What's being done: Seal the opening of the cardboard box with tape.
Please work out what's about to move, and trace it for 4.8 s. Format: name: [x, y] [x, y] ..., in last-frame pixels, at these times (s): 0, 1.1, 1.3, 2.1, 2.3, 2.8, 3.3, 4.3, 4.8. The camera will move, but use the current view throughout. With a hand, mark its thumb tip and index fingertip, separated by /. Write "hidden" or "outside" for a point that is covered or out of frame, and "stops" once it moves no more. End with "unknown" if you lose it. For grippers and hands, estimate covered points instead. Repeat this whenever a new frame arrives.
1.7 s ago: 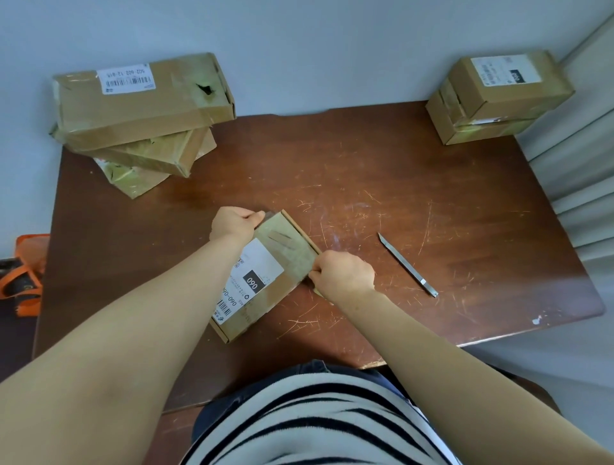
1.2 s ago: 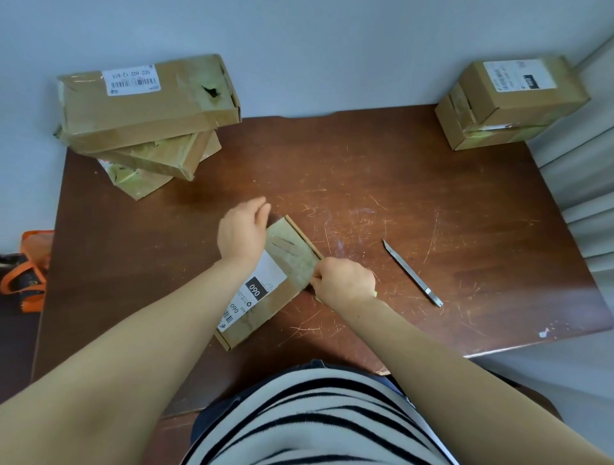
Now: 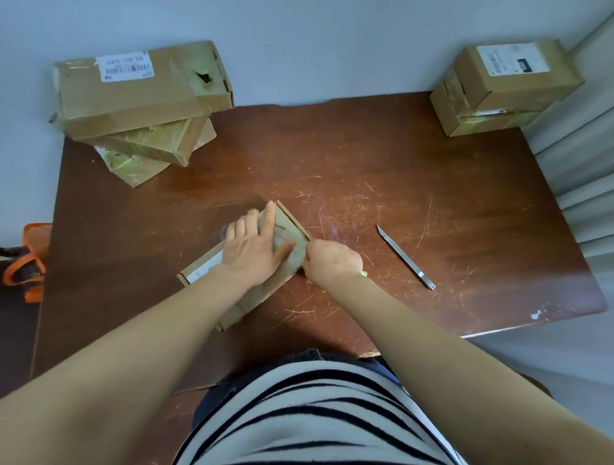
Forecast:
flat cardboard box with large 060 label: [245, 267] [255, 228] [263, 225] [244, 235] [231, 251] [227, 266] [217, 256] [222, 259] [220, 264]
roll of clear packing tape: hidden [295, 240] [299, 257] [290, 244] [292, 239] [249, 211] [281, 257] [301, 274] [312, 283]
left hand: [293, 237]/[268, 199] [271, 235]/[261, 193] [271, 236]/[261, 194] [271, 228]/[263, 178] [268, 227]/[265, 173] [275, 279]/[225, 205] [264, 277]/[221, 211] [282, 238]/[273, 207] [259, 308]/[251, 245]
right hand: [317, 258]/[312, 260] [276, 201]/[271, 196] [286, 220]/[293, 214] [272, 215]/[284, 213] [265, 210]/[280, 206] [235, 186]/[238, 174] [266, 235]/[272, 241] [292, 265]/[288, 272] [278, 255]/[273, 258]

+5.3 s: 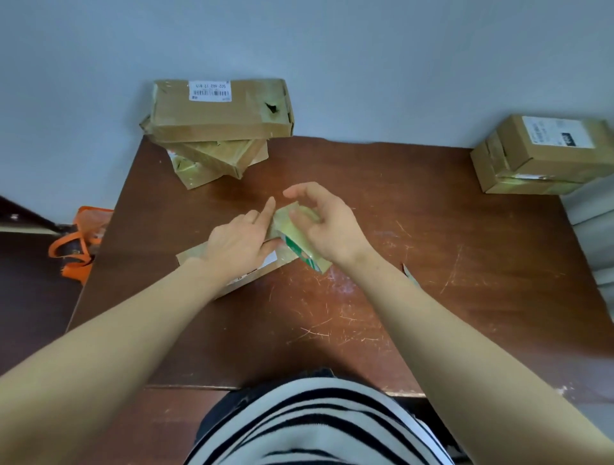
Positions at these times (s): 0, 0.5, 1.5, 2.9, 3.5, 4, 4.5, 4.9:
flat cardboard box with large 060 label: [245, 261] [260, 273] [262, 254] [249, 261] [259, 236] stops
roll of clear packing tape: [305, 242] [306, 250] [317, 313] [330, 306] [312, 302] [306, 302] [304, 303] [301, 302]
silver utility knife: [411, 276] [411, 276] [411, 276] [411, 276] [411, 276] [417, 282] [332, 251] [323, 263]
left hand: [284, 232]/[270, 191] [281, 235]/[271, 213] [294, 281]/[263, 213] [326, 249]/[297, 214] [312, 269]/[308, 290] [304, 271]/[306, 276] [296, 276]/[302, 280] [290, 275]/[296, 279]
right hand: [294, 210]/[284, 195] [298, 229]/[297, 206] [305, 277]/[298, 279] [314, 288]/[316, 281] [304, 285]/[311, 273] [425, 296]/[423, 284] [332, 247]/[331, 262] [348, 259]/[338, 271]

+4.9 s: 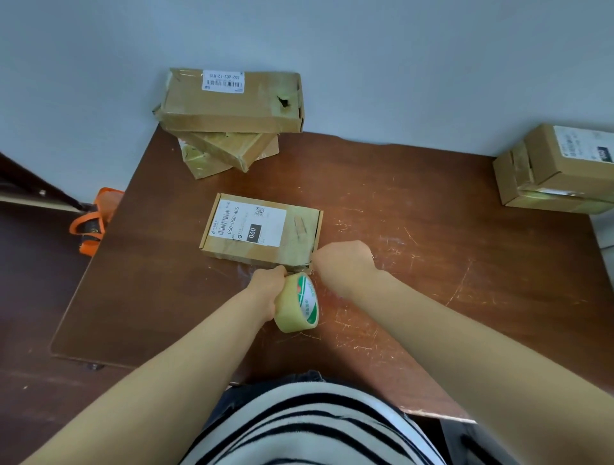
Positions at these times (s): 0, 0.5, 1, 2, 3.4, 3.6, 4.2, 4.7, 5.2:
roll of clear packing tape: [296, 302] [291, 301] [292, 303] [255, 304] [326, 249] [328, 243] [332, 243] [334, 246] [336, 246]
silver utility knife: [307, 268] [316, 274] [334, 277] [368, 284] stops
left hand: [287, 274]/[294, 278] [282, 272]/[287, 275] [289, 271]/[291, 275] [258, 269]/[264, 266] [340, 230]/[327, 194] [342, 212]/[341, 208] [327, 193]/[340, 206] [335, 217]/[341, 208] [342, 207]/[350, 203]
right hand: [347, 264]/[334, 275] [337, 267]/[339, 275] [314, 248]/[291, 223] [293, 268]/[283, 236] [350, 218]/[343, 224] [353, 207]/[346, 209] [343, 207]/[340, 199] [352, 207]/[347, 209] [361, 208]/[357, 209]

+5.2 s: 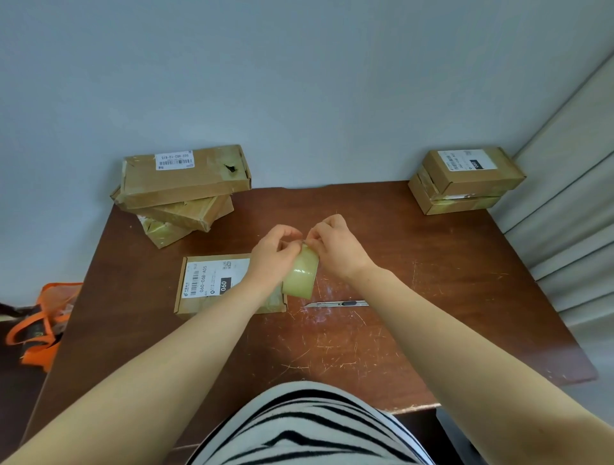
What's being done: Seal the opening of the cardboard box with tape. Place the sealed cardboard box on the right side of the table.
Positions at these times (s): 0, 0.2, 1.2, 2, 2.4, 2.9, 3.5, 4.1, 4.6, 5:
flat cardboard box with large 060 label: [230, 284] [230, 284] [230, 284] [230, 284] [230, 284] [230, 284] [241, 273] [317, 224] [390, 195] [446, 181]
roll of clear packing tape: [301, 272] [312, 275] [402, 273] stops
left hand: [298, 240]/[304, 236] [304, 245]/[306, 247] [276, 273]/[277, 267] [253, 311]/[238, 251] [251, 307]/[236, 248] [237, 319]/[234, 248] [180, 267]/[194, 266] [282, 231]/[268, 212] [372, 192]/[377, 176] [425, 175]/[423, 161]
right hand: [313, 237]/[311, 240] [317, 241]/[315, 242] [393, 289]/[395, 269] [245, 280]/[256, 251] [241, 296]/[260, 266] [269, 306]/[260, 268] [289, 277]/[280, 277] [367, 234]/[359, 230] [454, 209]/[450, 205] [512, 196]/[509, 194]

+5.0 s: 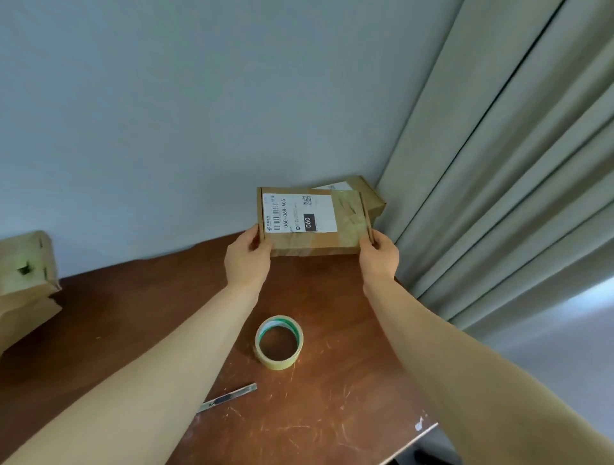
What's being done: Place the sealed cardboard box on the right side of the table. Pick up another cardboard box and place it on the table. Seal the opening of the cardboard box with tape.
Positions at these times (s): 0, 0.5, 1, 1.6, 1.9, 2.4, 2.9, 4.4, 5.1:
flat cardboard box with large 060 label: [315, 221] [335, 193] [324, 193] [337, 185] stops
cardboard box with torn hole and small barcode label: [24, 268] [24, 268] [24, 268] [24, 268] [24, 268] [24, 268] outside [130, 418] [111, 399]
left hand: [268, 236]/[266, 219] [333, 205]/[337, 198] [327, 202]/[314, 200] [267, 226]/[276, 238] [116, 293]/[136, 287] outside outside outside outside
right hand: [365, 235]/[366, 231] [393, 188]/[391, 183] [390, 187]/[393, 178] [328, 226]/[316, 208] [209, 281]/[193, 268] [71, 282]/[80, 285] [36, 274]/[34, 273] [119, 410]/[93, 402] [116, 437]/[66, 431]

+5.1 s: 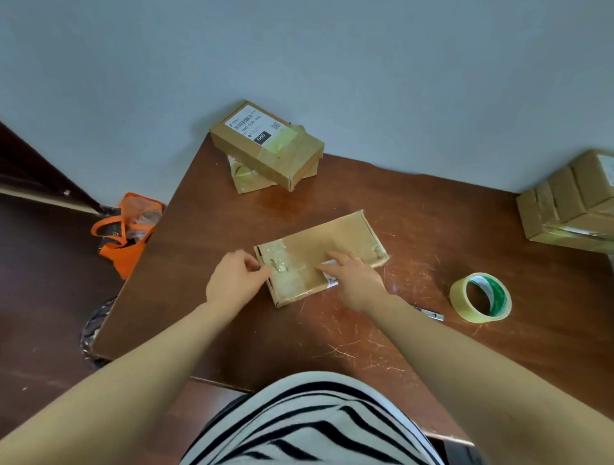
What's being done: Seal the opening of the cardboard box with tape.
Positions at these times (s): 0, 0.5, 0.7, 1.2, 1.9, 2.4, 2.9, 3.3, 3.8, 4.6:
roll of clear packing tape: [481, 297] [481, 297] [481, 297] [481, 297] [481, 297] [481, 297] [481, 297] [481, 297] [481, 297] [426, 234]
cardboard box with torn hole and small barcode label: [320, 257] [323, 258] [322, 258] [321, 256] [323, 256] [323, 257] [325, 257] [324, 255] [331, 260] [342, 276]
left hand: [266, 266]/[257, 268] [282, 260]/[266, 237] [281, 261]/[267, 239] [279, 256]/[268, 241] [261, 246]/[263, 239] [263, 248]/[266, 241] [264, 248]/[267, 241] [263, 248]/[266, 241] [269, 246]/[263, 238] [391, 230]/[407, 203]
right hand: [346, 283]/[316, 259] [316, 306]/[294, 261] [312, 309]/[293, 260] [301, 314]/[276, 265] [265, 298]/[269, 259] [279, 304]/[280, 272] [279, 308]/[278, 266] [273, 304]/[274, 262] [361, 273]/[362, 249] [419, 259]/[418, 259]

